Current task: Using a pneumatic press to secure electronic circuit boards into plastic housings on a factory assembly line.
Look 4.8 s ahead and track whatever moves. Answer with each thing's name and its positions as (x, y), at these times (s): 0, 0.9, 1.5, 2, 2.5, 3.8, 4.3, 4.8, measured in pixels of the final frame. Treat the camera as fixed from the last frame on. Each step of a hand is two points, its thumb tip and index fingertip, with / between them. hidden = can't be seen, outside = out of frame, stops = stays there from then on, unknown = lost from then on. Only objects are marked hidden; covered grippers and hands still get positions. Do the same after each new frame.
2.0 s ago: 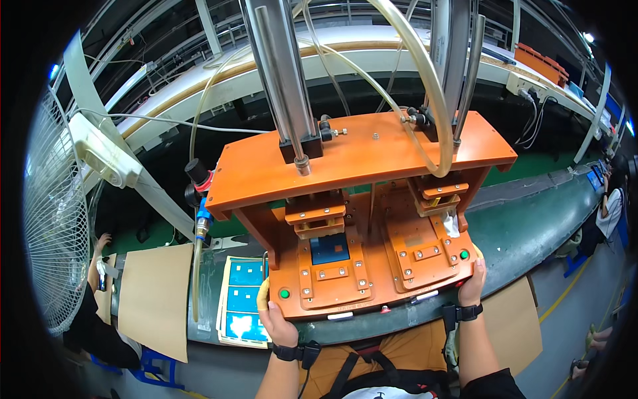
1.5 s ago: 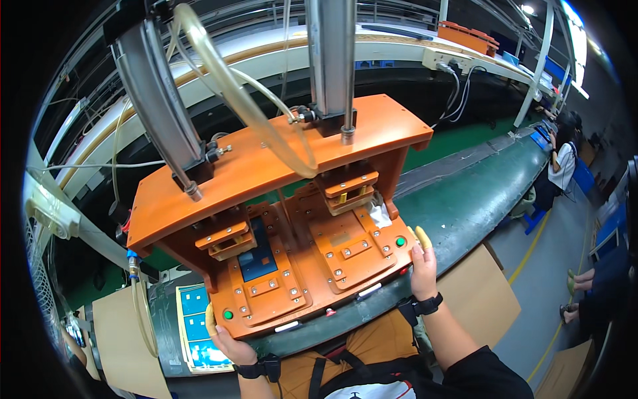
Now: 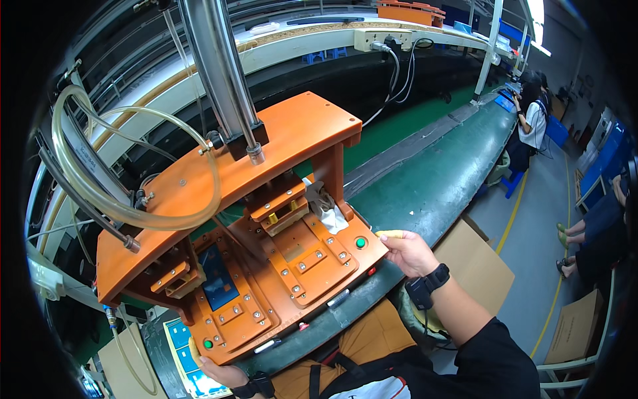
left hand: (197, 358)/(190, 338) (203, 358)/(197, 339) (208, 356)/(206, 338) (219, 366)/(217, 349) (225, 365)/(208, 351) (205, 348)/(193, 334) (204, 352)/(199, 334) (206, 366)/(194, 337)
right hand: (383, 235)/(376, 234) (382, 241)/(375, 227) (387, 241)/(379, 228) (393, 239)/(383, 224) (395, 236)/(385, 222) (373, 231)/(371, 211) (381, 233)/(374, 216) (386, 239)/(373, 218)

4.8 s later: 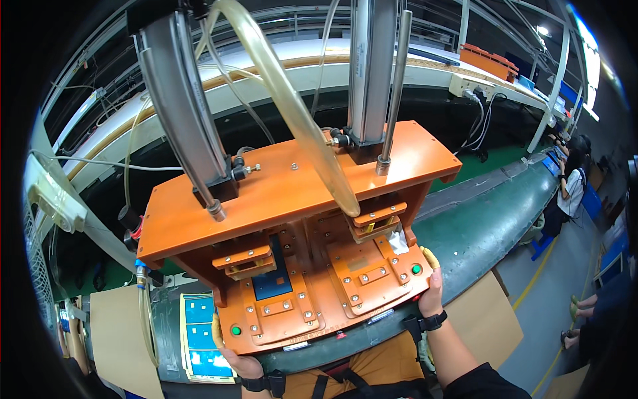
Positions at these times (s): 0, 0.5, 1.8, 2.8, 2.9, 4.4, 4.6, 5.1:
white wiping cloth: (398, 240) (398, 240) (398, 240) (398, 240) (398, 240) (347, 241) (343, 228) (344, 220)
left hand: (223, 349)/(216, 317) (218, 348)/(216, 321) (214, 338)/(213, 317) (223, 312)/(230, 305) (223, 312)/(230, 305) (236, 334)/(223, 309) (237, 332)/(226, 309) (233, 336)/(223, 312)
right hand: (435, 271)/(424, 250) (437, 274)/(425, 253) (444, 267)/(426, 253) (427, 256)/(423, 232) (423, 256)/(416, 230) (351, 297)/(370, 261) (344, 283)/(359, 245) (333, 278)/(343, 226)

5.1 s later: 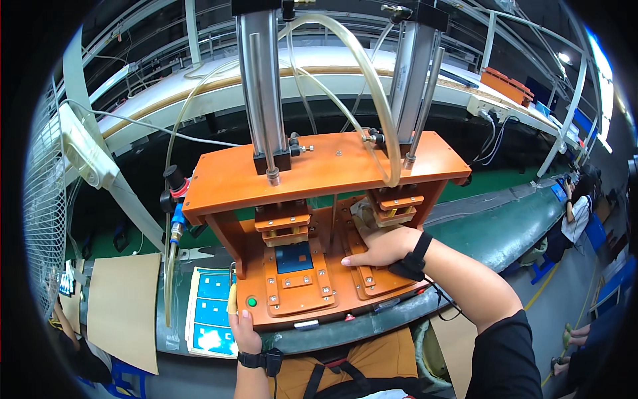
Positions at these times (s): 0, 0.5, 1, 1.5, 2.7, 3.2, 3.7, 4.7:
white wiping cloth: (363, 212) (371, 237) (362, 218) (359, 211) (413, 223) (414, 239) (409, 232) (409, 232)
left hand: (244, 310)/(237, 287) (242, 309)/(236, 286) (241, 311)/(236, 288) (240, 313)/(233, 290) (240, 309)/(235, 286) (237, 310)/(234, 288) (229, 316)/(226, 289) (229, 316)/(228, 294)
right hand: (348, 262)/(360, 218) (368, 293)/(373, 249) (357, 269)/(365, 230) (349, 249)/(352, 223) (413, 232)/(412, 219) (422, 239)/(424, 234) (431, 238)/(424, 236) (464, 207)/(468, 201)

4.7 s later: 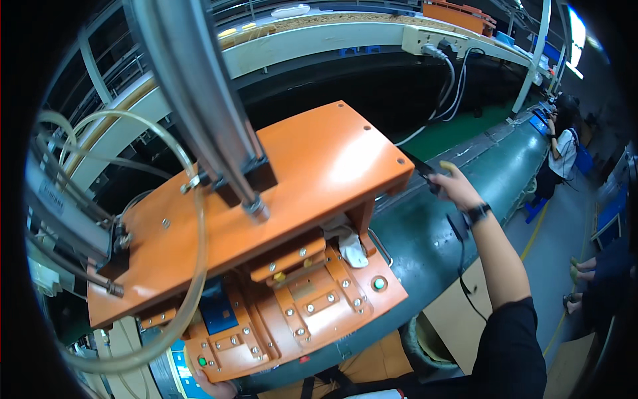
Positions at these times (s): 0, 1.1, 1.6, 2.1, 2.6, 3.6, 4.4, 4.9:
black plastic housing: (425, 173) (241, 345) (220, 332) (221, 340) (221, 340) (221, 340) (221, 340) (247, 372)
thin blue sheet with cutouts: (192, 388) (192, 388) (192, 388) (192, 388) (192, 388) (207, 383) outside (227, 352)
left hand: (198, 369)/(194, 343) (265, 394)/(244, 361) (229, 361)/(221, 323) (229, 374)/(201, 336) (227, 383)/(207, 366) (233, 395)/(223, 391) outside (200, 343)/(196, 328)
right hand: (432, 178)/(437, 165) (310, 391)/(265, 377) (336, 379)/(310, 364) (341, 381)/(314, 361) (313, 395)/(290, 378) (232, 386)/(235, 388) outside/(235, 395) (322, 368)/(305, 365)

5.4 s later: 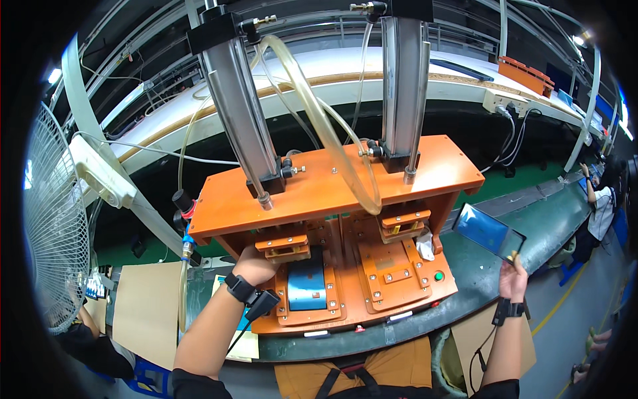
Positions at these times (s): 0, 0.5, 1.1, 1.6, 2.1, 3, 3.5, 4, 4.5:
thin blue sheet with cutouts: (306, 280) (304, 271) stops
left hand: (284, 255)/(287, 244) (275, 238)/(274, 226) (286, 248)/(284, 234) (287, 262)/(286, 246) (262, 317)/(249, 299) (256, 316)/(252, 299) stops
right hand: (518, 256)/(513, 252) (449, 204)/(444, 207) (464, 262)/(459, 255) (450, 278)/(447, 263) (453, 279)/(447, 262) (451, 278)/(446, 263) (427, 248)/(417, 233) (438, 248)/(433, 244) (449, 276)/(448, 263)

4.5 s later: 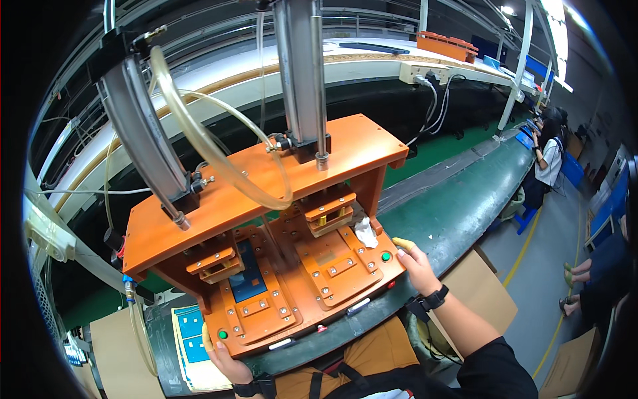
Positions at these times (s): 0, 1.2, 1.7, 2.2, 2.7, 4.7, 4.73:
black plastic housing: hidden (400, 157) (395, 159) (442, 205) (352, 322) (273, 298) (273, 298)
left hand: (216, 342)/(207, 325) (208, 349)/(209, 330) (203, 369)/(203, 347) (211, 347)/(201, 329) outside/(304, 382) (222, 361)/(213, 352) (226, 360)/(216, 352)
right hand: (399, 254)/(394, 241) (392, 178)/(402, 164) (389, 172)/(398, 165) (453, 225)/(440, 225) (395, 376)/(349, 354) (288, 380)/(270, 372) (283, 387)/(265, 375)

